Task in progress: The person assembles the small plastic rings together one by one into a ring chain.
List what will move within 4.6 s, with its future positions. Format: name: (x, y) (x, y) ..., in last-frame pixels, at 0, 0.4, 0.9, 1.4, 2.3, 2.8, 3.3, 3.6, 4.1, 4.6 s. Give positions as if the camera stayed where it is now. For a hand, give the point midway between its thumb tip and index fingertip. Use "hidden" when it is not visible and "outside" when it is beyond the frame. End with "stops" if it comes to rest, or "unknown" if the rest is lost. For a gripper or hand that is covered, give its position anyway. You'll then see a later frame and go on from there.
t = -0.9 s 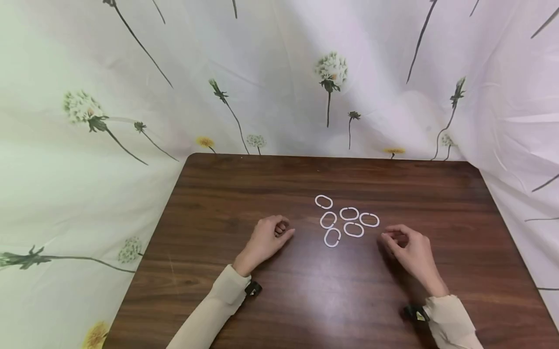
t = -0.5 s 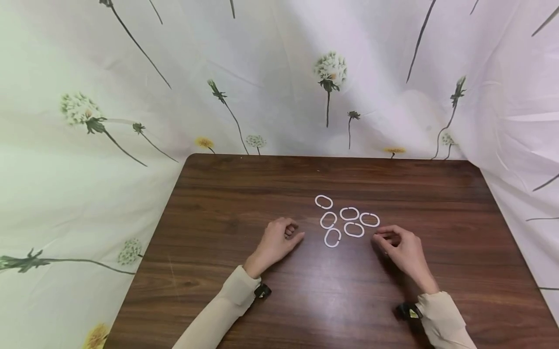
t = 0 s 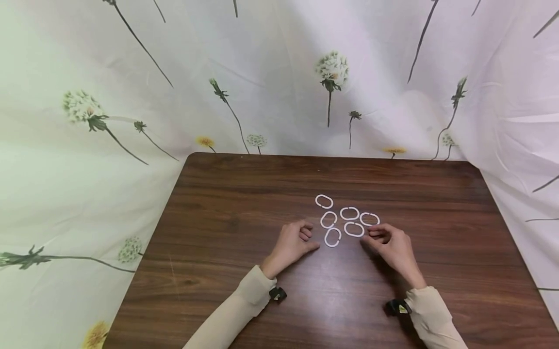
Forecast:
left hand: (305, 236) (311, 237) (316, 237) (321, 238) (320, 238) (320, 237) (320, 237) (322, 235) (317, 233) (316, 228)
right hand: (355, 233) (353, 233) (347, 233) (345, 230) (343, 229) (343, 231) (342, 231) (344, 230) (348, 229) (349, 232)

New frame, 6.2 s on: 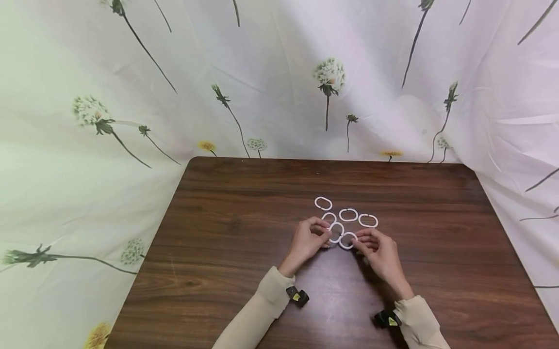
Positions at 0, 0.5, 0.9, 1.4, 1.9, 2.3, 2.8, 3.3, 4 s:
white plastic oval ring: (335, 233) (336, 233) (335, 233) (341, 236) (340, 240) (337, 242) (335, 242) (336, 244) (340, 242)

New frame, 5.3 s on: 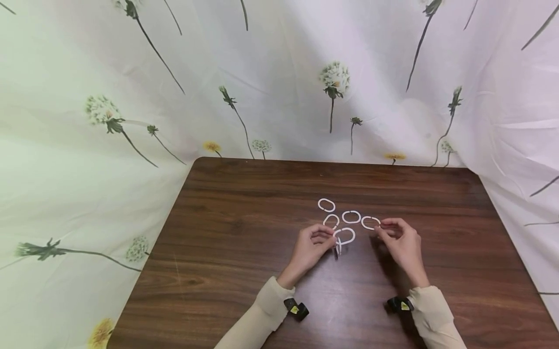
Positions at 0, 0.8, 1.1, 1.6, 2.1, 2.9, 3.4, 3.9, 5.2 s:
white plastic oval ring: (371, 223) (371, 223) (371, 223) (371, 223) (374, 225) (373, 222) (368, 223) (362, 228) (351, 232)
right hand: (367, 226) (365, 224) (363, 223) (360, 223) (363, 224) (368, 220) (362, 217) (354, 220) (345, 226)

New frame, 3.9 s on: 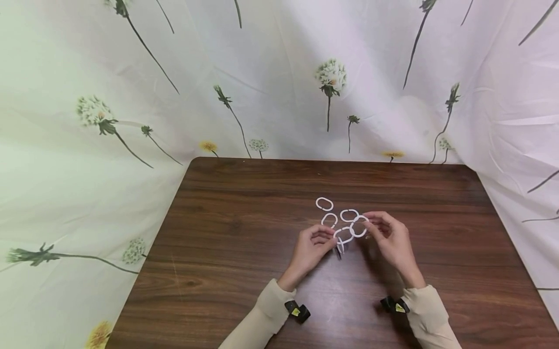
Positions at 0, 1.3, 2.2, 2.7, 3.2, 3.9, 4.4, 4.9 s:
white plastic oval ring: (360, 227) (349, 232) (346, 231) (346, 229) (347, 228) (348, 227) (344, 228) (341, 229)
right hand: (352, 219) (343, 225) stops

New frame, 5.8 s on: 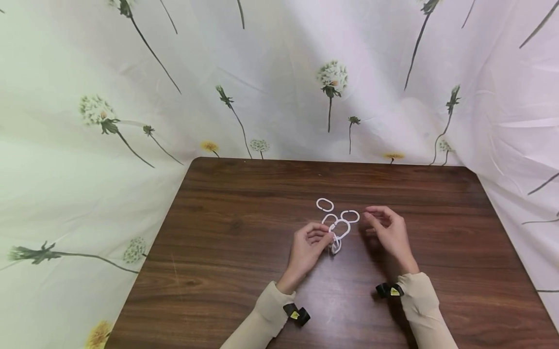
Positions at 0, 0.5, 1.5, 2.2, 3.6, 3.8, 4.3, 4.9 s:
right hand: (354, 213) (354, 214) (345, 214) (340, 213) (341, 219) (343, 217) (347, 218) (349, 218)

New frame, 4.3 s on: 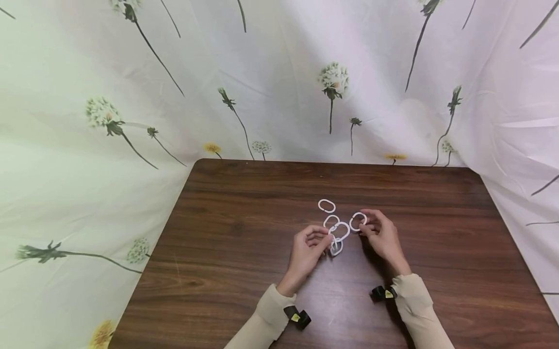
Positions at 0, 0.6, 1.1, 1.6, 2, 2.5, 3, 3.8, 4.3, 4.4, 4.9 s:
white plastic oval ring: (358, 222) (360, 221) (360, 219) (350, 225) (348, 226) (346, 227) (345, 227) (346, 227) (345, 224) stops
right hand: (349, 219) (351, 219) (351, 217) (342, 221) (340, 223) (337, 226) (337, 226) (337, 225) (337, 222) stops

